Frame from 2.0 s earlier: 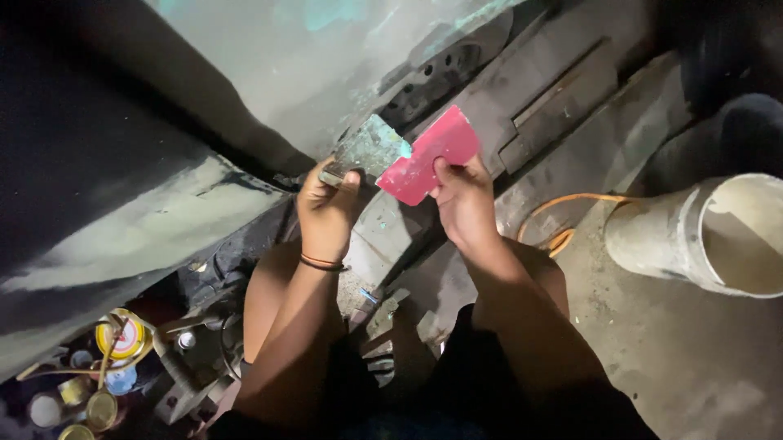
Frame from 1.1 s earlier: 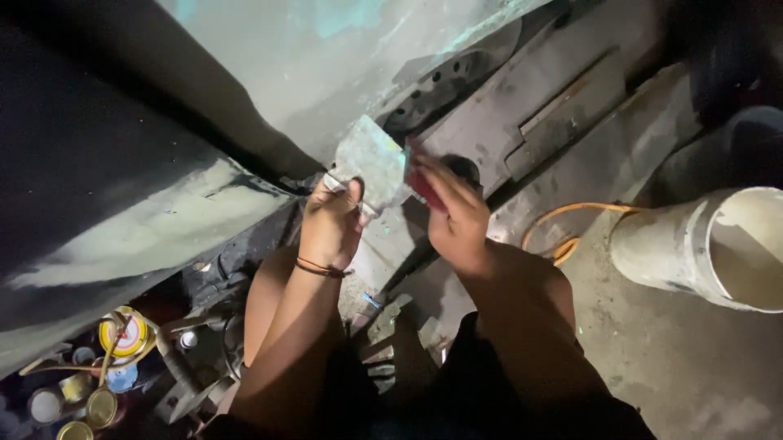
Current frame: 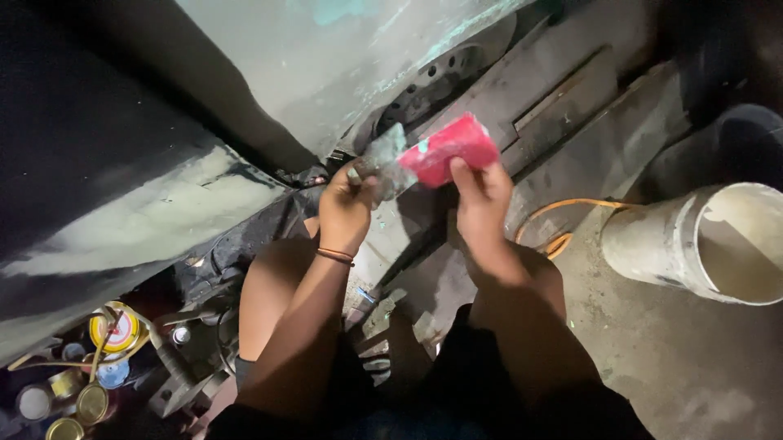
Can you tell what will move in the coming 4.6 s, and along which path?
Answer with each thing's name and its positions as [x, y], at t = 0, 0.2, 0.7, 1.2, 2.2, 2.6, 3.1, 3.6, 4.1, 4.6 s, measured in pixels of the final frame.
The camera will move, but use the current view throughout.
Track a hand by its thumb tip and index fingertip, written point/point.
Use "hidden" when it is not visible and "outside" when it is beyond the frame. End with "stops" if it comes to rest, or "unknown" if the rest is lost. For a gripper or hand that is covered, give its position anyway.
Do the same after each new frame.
metal putty scraper: [385, 161] [373, 152] [372, 145] [388, 151] [369, 150] [391, 156] [364, 146] [374, 149] [388, 155] [360, 147]
pink plastic spreader: [449, 150] [423, 170] [461, 148] [438, 151] [466, 147] [445, 149] [415, 171] [467, 142] [444, 145] [401, 175]
left hand: [374, 179]/[373, 166] [365, 173]/[363, 164] [349, 172]/[341, 158] [374, 183]/[369, 161] [352, 174]/[342, 159] [378, 180]/[375, 165] [353, 167]/[344, 157] [353, 173]/[339, 157] [382, 184]/[373, 164] [356, 171]/[351, 164]
right hand: [457, 163]/[461, 151] [432, 178]/[420, 163] [475, 151]/[483, 146] [447, 157]/[450, 146] [477, 151]/[483, 153] [455, 152]/[462, 142] [424, 182]/[410, 170] [481, 150]/[488, 137] [455, 150]/[459, 136] [411, 184]/[396, 174]

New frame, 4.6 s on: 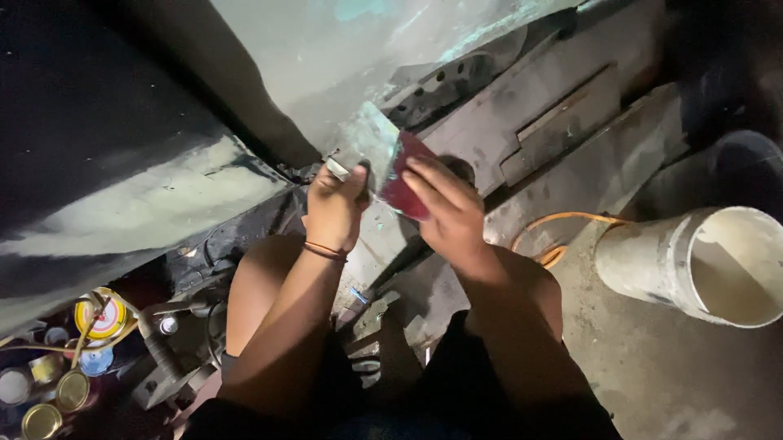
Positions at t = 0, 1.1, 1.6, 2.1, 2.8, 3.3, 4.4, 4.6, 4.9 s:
metal putty scraper: [367, 147] [383, 157] [368, 144] [389, 149] [369, 144] [390, 151] [384, 149] [391, 153] [385, 173]
pink plastic spreader: [409, 177] [465, 147] [453, 144] [451, 150] [431, 152] [458, 153] [476, 156] [455, 152] [448, 155]
left hand: [362, 170]/[357, 164] [374, 173]/[374, 170] [348, 163]/[343, 157] [381, 176]/[373, 159] [349, 165]/[344, 161] [371, 173]/[364, 159] [359, 169]/[352, 153] [373, 172]/[370, 155] [390, 182]/[386, 170]
right hand: [418, 187]/[404, 176] [474, 152]/[483, 144] [461, 157]/[459, 153] [461, 151]/[469, 142] [440, 167]/[435, 156] [469, 159]/[479, 148] [493, 164]/[504, 157] [469, 159]/[479, 148] [456, 156]/[465, 147]

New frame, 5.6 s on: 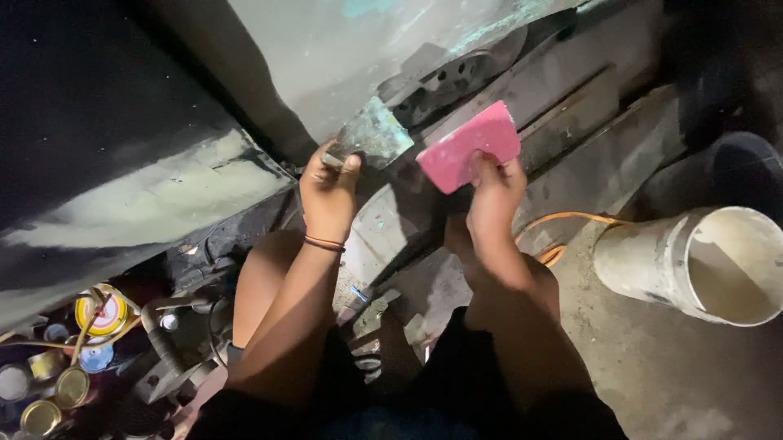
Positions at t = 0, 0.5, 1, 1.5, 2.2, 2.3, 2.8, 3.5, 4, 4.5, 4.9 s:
metal putty scraper: [372, 136] [377, 140] [387, 157] [368, 139] [393, 145] [382, 164] [373, 141] [399, 150] [367, 142] [381, 139] [394, 144]
pink plastic spreader: [469, 147] [449, 150] [444, 145] [428, 154] [448, 152] [446, 149] [435, 155] [448, 155] [427, 161] [465, 149] [446, 149]
left hand: [351, 159]/[343, 144] [357, 164]/[348, 147] [385, 175]/[379, 161] [354, 160]/[351, 151] [386, 174]/[379, 158] [383, 179]/[379, 162] [356, 162]/[354, 157] [384, 171]/[378, 152] [352, 166]/[349, 159] [363, 162]/[351, 147] [379, 167]/[368, 150]
right hand: [479, 153]/[480, 158] [463, 153]/[469, 148] [456, 153]/[460, 148] [440, 169]/[425, 154] [461, 154]/[470, 142] [460, 154]/[467, 142] [446, 168]/[435, 152] [459, 160]/[469, 147] [437, 172]/[419, 157] [480, 157]/[489, 150] [457, 154]/[465, 148]

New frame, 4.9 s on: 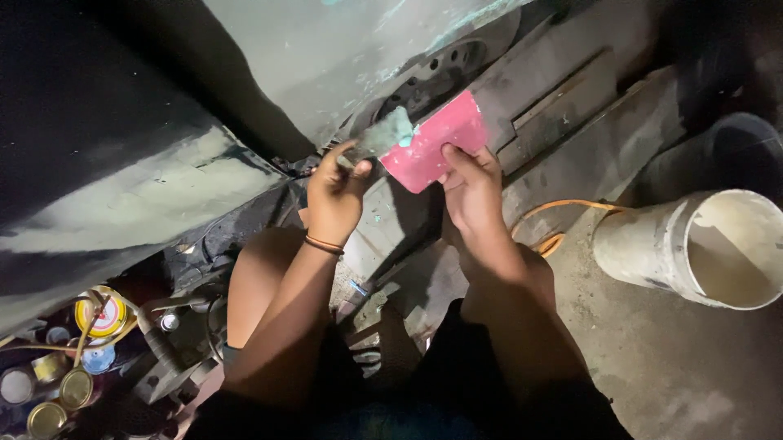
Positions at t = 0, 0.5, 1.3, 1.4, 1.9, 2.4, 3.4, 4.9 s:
metal putty scraper: [382, 137] [355, 138] [379, 137] [381, 141] [355, 143] [369, 136] [379, 177] [322, 138]
pink plastic spreader: [434, 141] [406, 153] [436, 147] [432, 149] [406, 151] [445, 140] [433, 54] outside
left hand: [368, 161]/[356, 144] [342, 161]/[339, 154] [364, 165]/[361, 151] [366, 164]/[362, 151] [343, 166]/[338, 154] [349, 160]/[336, 143] [353, 188]/[370, 169] [305, 152]/[306, 147]
right hand: [446, 145]/[454, 139] [417, 168]/[395, 157] [444, 147]/[455, 136] [439, 149]/[449, 135] [419, 169]/[395, 157] [456, 145]/[467, 127] [447, 62]/[459, 40] outside

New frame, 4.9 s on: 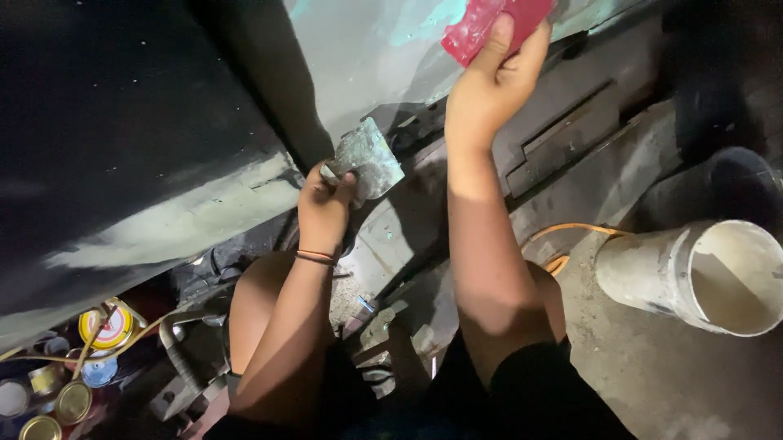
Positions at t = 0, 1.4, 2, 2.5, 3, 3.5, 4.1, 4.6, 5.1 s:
metal putty scraper: [366, 160] [417, 163] [396, 170] [398, 173] [387, 164] [385, 162] [374, 169] [407, 154] [407, 153]
pink plastic spreader: [495, 20] [487, 193] [509, 128] [506, 27] [491, 26] [475, 25] [393, 89] [505, 159] [485, 177]
left hand: [350, 174]/[348, 168] [405, 182]/[399, 176] [378, 184]/[370, 174] [381, 184]/[376, 172] [369, 180]/[356, 163] [368, 179]/[357, 162] [389, 175]/[382, 163] [388, 173]/[384, 169] [388, 172]/[380, 170]
right hand: [511, 25]/[521, 3] [488, 188]/[487, 194] [513, 136]/[541, 110] [529, 5]/outside unknown

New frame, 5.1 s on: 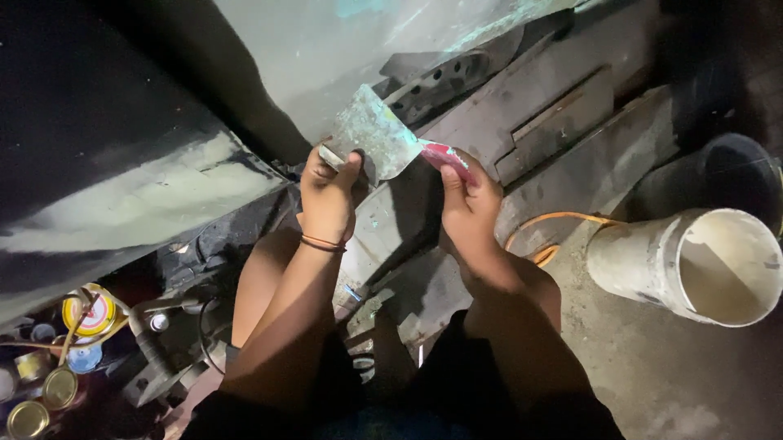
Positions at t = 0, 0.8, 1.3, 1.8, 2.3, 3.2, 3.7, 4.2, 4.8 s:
metal putty scraper: [373, 136] [370, 134] [379, 138] [392, 145] [384, 147] [384, 146] [392, 143] [382, 152] [382, 144]
pink plastic spreader: [448, 160] [448, 155] [457, 153] [448, 155] [447, 158] [470, 147] [450, 154] [447, 155] [448, 147]
left hand: [354, 156]/[346, 154] [348, 154]/[338, 145] [359, 158]/[345, 142] [373, 167]/[367, 149] [374, 167]/[371, 157] [360, 161]/[347, 146] [369, 168]/[359, 151] [368, 164]/[365, 165] [361, 163]/[354, 154]
right hand: [444, 162]/[439, 154] [453, 166]/[452, 157] [468, 157]/[479, 141] [456, 160]/[472, 147] [451, 167]/[469, 152] [470, 160]/[476, 148] [456, 157]/[475, 143] [446, 168]/[464, 161] [457, 160]/[461, 162]

